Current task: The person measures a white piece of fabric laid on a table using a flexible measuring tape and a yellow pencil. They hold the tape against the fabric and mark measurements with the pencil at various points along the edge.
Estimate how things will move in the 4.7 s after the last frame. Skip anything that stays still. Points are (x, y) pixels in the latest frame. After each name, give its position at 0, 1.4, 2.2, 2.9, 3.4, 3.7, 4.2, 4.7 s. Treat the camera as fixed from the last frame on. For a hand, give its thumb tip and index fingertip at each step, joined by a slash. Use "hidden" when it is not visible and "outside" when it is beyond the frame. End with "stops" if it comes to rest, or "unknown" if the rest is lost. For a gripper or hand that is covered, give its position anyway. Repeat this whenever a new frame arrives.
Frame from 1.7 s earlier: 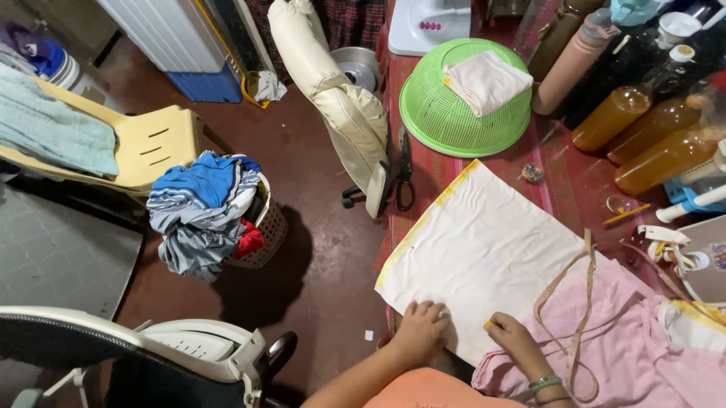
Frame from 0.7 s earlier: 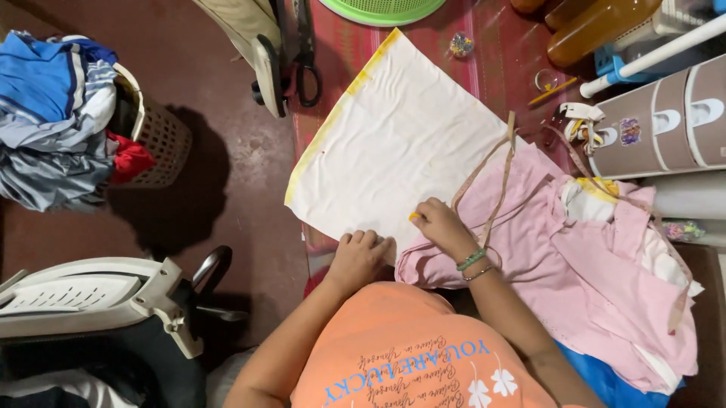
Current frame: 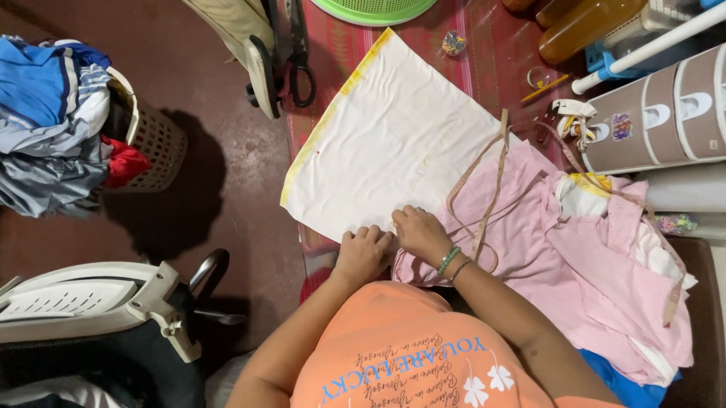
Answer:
pinkish-tan measuring tape: (467, 176) (469, 166) (460, 203) (457, 203) (458, 199) (458, 202) (459, 211) (458, 211)
small yellow tailor's chalk: (395, 223) (463, 193) (416, 249) (434, 247) (423, 213) (418, 221) hidden hidden
left hand: (387, 259)/(389, 235) (347, 245)/(347, 220) (401, 221)/(395, 215) (383, 214)/(385, 204) (365, 226)/(368, 214) (369, 229)/(372, 216) (370, 224)/(376, 216) (366, 257)/(365, 245)
right hand: (395, 226)/(397, 224) (460, 194)/(468, 193) (417, 251)/(422, 250) (436, 250)/(439, 246) (426, 212)/(421, 211) (417, 214)/(411, 216) (389, 256)/(397, 244) (412, 267)/(417, 267)

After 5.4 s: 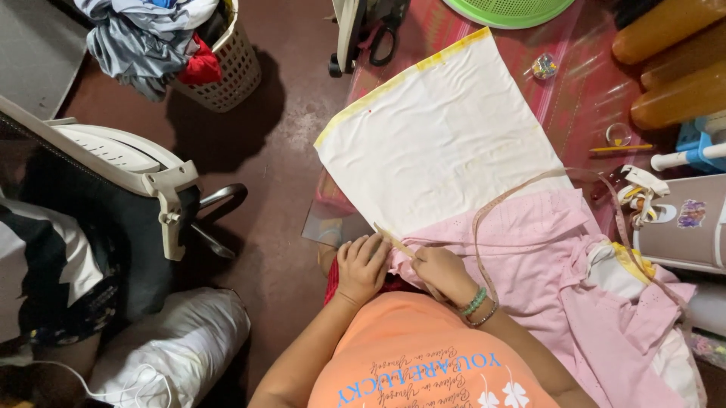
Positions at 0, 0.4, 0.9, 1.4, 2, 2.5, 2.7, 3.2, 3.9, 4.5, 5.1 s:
small yellow tailor's chalk: hidden hidden hidden hidden (385, 215) (375, 222) (372, 225) (386, 208) (412, 270) (427, 252) (388, 210)
left hand: (389, 257)/(390, 242) (389, 255)/(389, 241) (391, 258)/(394, 239) (390, 262)/(395, 241) (393, 262)/(393, 238) (393, 265)/(392, 241) (392, 268)/(390, 244) (394, 268)/(392, 239) (401, 265)/(401, 233) stops
right hand: (412, 261)/(414, 266) (411, 265)/(413, 269) (404, 254)/(403, 244) (404, 252)/(393, 239) (384, 220)/(382, 215) (375, 224)/(376, 221) (372, 226)/(376, 225) (383, 210)/(384, 209) (411, 274)/(409, 272) (428, 258)/(426, 252) (387, 213)/(388, 208)

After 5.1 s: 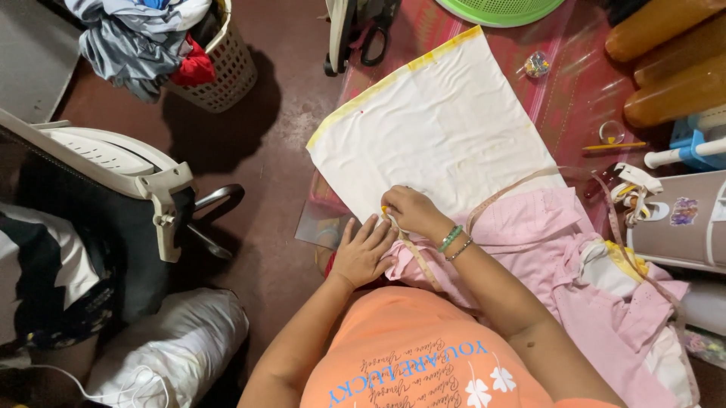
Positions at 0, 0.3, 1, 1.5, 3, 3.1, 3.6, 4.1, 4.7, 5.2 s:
pinkish-tan measuring tape: (471, 218) (470, 220) (478, 209) (475, 213) (477, 213) (479, 208) (476, 214) (481, 202) stops
small yellow tailor's chalk: (385, 209) (379, 211) (424, 191) (422, 244) (406, 193) (419, 190) (438, 250) (448, 213) (425, 185) (412, 184)
left hand: (399, 259)/(398, 229) (399, 261)/(395, 234) (402, 259)/(402, 226) (415, 253)/(414, 219) (415, 251)/(412, 220) (415, 252)/(412, 219) (424, 243)/(425, 207) (421, 237)/(424, 202) stops
right hand: (384, 211)/(385, 206) (379, 213)/(380, 209) (424, 194)/(422, 189) (421, 243)/(420, 242) (405, 197)/(406, 191) (416, 197)/(417, 192) (435, 256)/(432, 253) (439, 222)/(443, 214) (422, 189)/(424, 186) (413, 188)/(415, 186)

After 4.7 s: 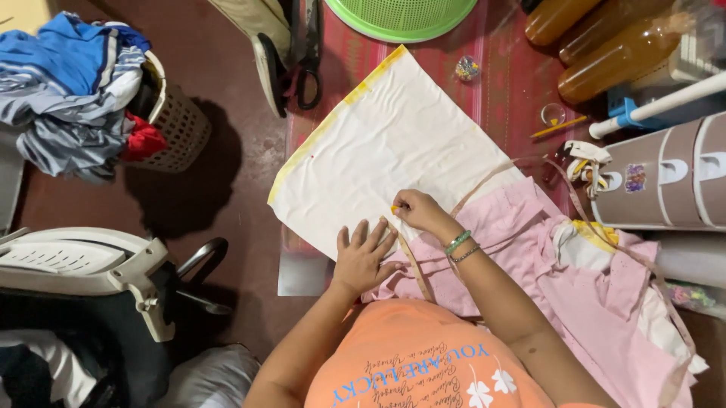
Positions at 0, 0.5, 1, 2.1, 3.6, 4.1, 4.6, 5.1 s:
small yellow tailor's chalk: (395, 209) (381, 212) (381, 209) (430, 235) (387, 201) (396, 193) (405, 185) (434, 229)
left hand: (402, 265)/(397, 232) (402, 264)/(400, 233) (405, 264)/(398, 237) (414, 253)/(410, 218) (412, 248)/(407, 218) (413, 247)/(408, 220) (413, 245)/(408, 216) (421, 235)/(414, 203)
right hand: (393, 214)/(394, 210) (383, 216)/(385, 213) (385, 215)/(383, 210) (427, 237)/(430, 237) (388, 204)/(388, 201) (390, 206)/(385, 201) (405, 193)/(400, 188) (432, 231)/(431, 230)

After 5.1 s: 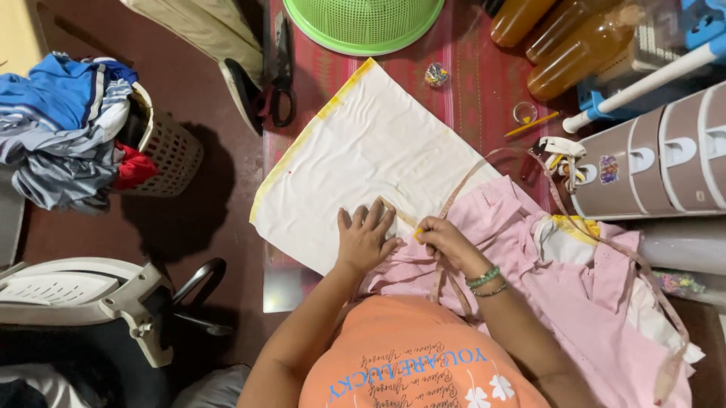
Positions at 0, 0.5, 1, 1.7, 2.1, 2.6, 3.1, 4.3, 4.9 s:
pinkish-tan measuring tape: (444, 214) (450, 220) (452, 210) (452, 205) (454, 211) (457, 209) (459, 195) (457, 198) (455, 208)
small yellow tailor's chalk: (419, 232) (419, 207) (375, 195) (401, 191) (423, 226) (431, 212) (389, 180) (429, 218) (441, 189)
left hand: (403, 239)/(395, 208) (403, 239)/(396, 208) (401, 239)/(395, 209) (401, 236)/(393, 207) (405, 229)/(399, 200) (409, 226)/(403, 197) (409, 224)/(404, 196) (417, 215)/(410, 185) (417, 211)/(414, 182)
right hand: (416, 235)/(416, 234) (416, 215)/(419, 210) (376, 198)/(376, 194) (401, 198)/(401, 195) (421, 231)/(422, 229) (429, 222)/(431, 221) (387, 188)/(391, 186) (426, 222)/(425, 221) (444, 196)/(443, 193)

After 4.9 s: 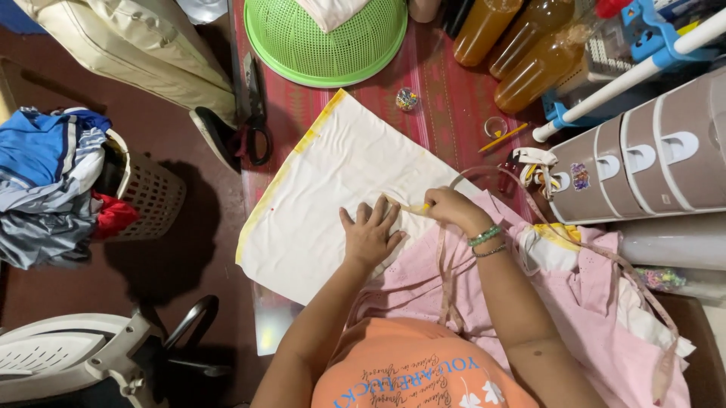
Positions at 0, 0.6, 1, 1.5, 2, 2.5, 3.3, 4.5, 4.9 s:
pinkish-tan measuring tape: (442, 224) (447, 203) (447, 203) (443, 219) (443, 219) (443, 213) (443, 208) stops
small yellow tailor's chalk: (427, 206) (381, 188) (399, 193) (420, 199) (434, 203) (428, 185) hidden (432, 185) (400, 164)
left hand: (405, 231)/(399, 203) (405, 229)/(399, 203) (405, 228)/(398, 207) (407, 228)/(400, 201) (415, 218)/(407, 190) (414, 217)/(407, 189) (412, 216)/(407, 193) (422, 204)/(416, 177) (423, 203)/(416, 177)
right hand: (431, 213)/(429, 210) (382, 194)/(384, 193) (381, 195)/(375, 190) (419, 207)/(418, 205) (433, 212)/(435, 211) (429, 192)/(431, 192) (391, 183)/(388, 177) (433, 191)/(433, 189) (402, 168)/(400, 166)

